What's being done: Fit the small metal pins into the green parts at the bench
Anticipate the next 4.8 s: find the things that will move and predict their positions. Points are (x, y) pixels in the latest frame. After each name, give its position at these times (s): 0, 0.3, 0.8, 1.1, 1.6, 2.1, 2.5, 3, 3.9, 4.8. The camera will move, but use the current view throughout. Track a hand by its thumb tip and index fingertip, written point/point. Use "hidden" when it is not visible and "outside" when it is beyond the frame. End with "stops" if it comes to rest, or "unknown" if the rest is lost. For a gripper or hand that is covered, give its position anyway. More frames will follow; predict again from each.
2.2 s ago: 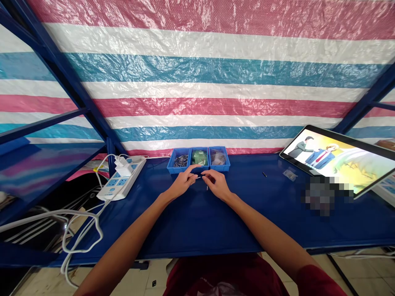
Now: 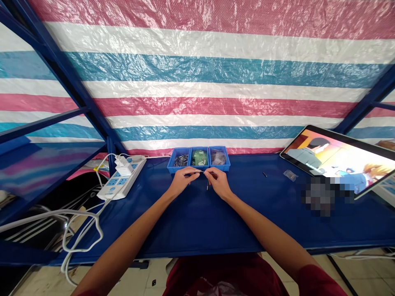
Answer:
left hand: (199, 174)/(200, 172) (199, 171)/(200, 173) (200, 176)/(199, 181) (197, 171)/(198, 179) (197, 170)/(200, 172) (199, 174)/(200, 171) (200, 175)/(200, 171) (198, 173)/(200, 172) (194, 167)/(199, 170) (199, 175)/(201, 176)

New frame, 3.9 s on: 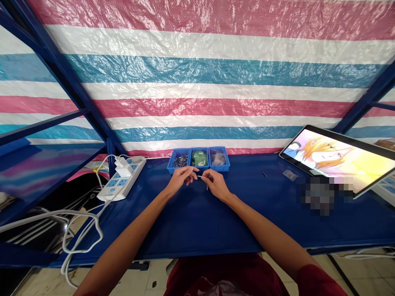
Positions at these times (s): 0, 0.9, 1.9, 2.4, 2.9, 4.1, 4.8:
left hand: (194, 168)/(199, 171) (199, 176)/(201, 176) (197, 171)/(199, 171) (198, 175)/(200, 170) (196, 171)/(200, 170) stops

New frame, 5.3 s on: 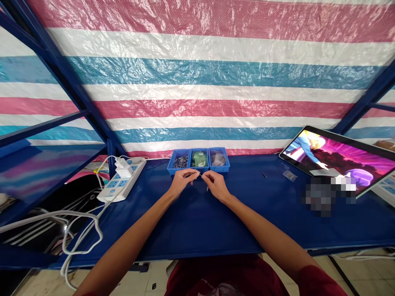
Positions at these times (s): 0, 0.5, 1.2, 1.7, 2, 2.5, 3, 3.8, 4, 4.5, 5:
small metal pin: (201, 174) (185, 163) hidden hidden hidden hidden hidden hidden hidden hidden hidden
small metal pin: (207, 189) (207, 189) (207, 187) (206, 185) (204, 184) (200, 181) (200, 176) (201, 174) (201, 175) (196, 171) (199, 177)
left hand: (199, 175)/(199, 174) (187, 162)/(187, 165) (187, 164)/(187, 159) (194, 173)/(197, 172) (193, 173)/(198, 173) (199, 178)/(200, 179) (198, 177)/(198, 180) (198, 173)/(198, 172) (199, 174)/(199, 172) (197, 171)/(198, 172) (200, 174)/(199, 171)
right hand: (202, 176)/(202, 180) (205, 174)/(202, 176) (203, 188)/(205, 182) (206, 185)/(203, 184) (207, 187)/(209, 187) (201, 182)/(202, 183) (203, 176)/(202, 176) (204, 175)/(203, 179) (203, 175)/(202, 180) (206, 173)/(204, 178) (201, 178)/(200, 181)

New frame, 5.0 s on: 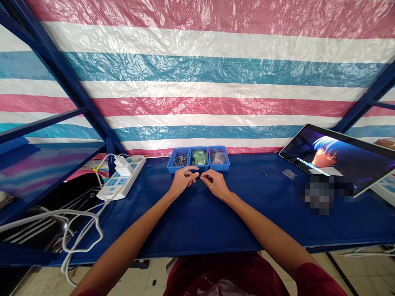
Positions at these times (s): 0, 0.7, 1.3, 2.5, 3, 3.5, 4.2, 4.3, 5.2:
small metal pin: (199, 176) (200, 173) (202, 171) (200, 174) (198, 170) (199, 176) (190, 167) (185, 164) hidden
left hand: (200, 173)/(199, 170) (198, 170)/(196, 180) (200, 174)/(201, 171) (199, 174)/(198, 174) (198, 171)/(201, 172) (198, 173)/(198, 170) (192, 164)/(190, 173) (187, 162)/(187, 169) (194, 169)/(195, 171)
right hand: (201, 177)/(200, 180) (204, 174)/(202, 175) (206, 171)/(205, 175) (203, 175)/(202, 178) (208, 171)/(205, 175) (201, 177)/(200, 180) (205, 173)/(204, 178) (205, 174)/(204, 178) (211, 173)/(207, 170)

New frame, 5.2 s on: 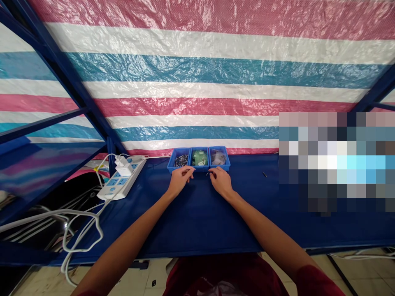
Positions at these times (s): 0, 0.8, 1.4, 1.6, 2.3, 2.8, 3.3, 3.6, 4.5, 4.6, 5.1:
small metal pin: (207, 173) (206, 175) (202, 177) (203, 178) (199, 177) (200, 174) (202, 172) (201, 173) (198, 176) (198, 176) (202, 172)
right hand: (212, 173)/(208, 170) (208, 178)/(206, 176) (206, 178)/(203, 173) (206, 179)/(204, 176) (201, 178)/(201, 179) (204, 174)/(202, 176) (204, 173)/(204, 176) (203, 174)/(201, 177) (201, 176)/(200, 180) (201, 177)/(200, 179) (204, 173)/(203, 176)

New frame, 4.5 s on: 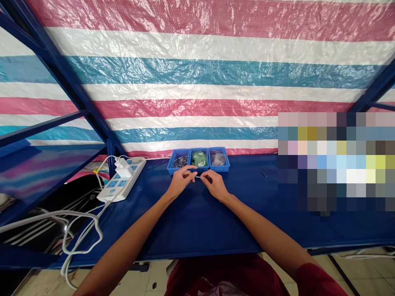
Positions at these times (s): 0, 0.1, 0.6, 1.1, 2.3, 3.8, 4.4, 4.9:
left hand: (197, 173)/(198, 169) (198, 173)/(198, 170) (198, 174)/(199, 174) (197, 173)/(199, 174) (196, 172)/(198, 171) (198, 170)/(198, 168) (203, 175)/(204, 175) (202, 174)/(200, 175)
right hand: (201, 177)/(200, 180) (201, 177)/(200, 180) (204, 174)/(203, 176) (208, 171)/(205, 174) (205, 174)/(201, 174) (203, 172)/(202, 175) (212, 168)/(209, 169) (201, 179)/(200, 182)

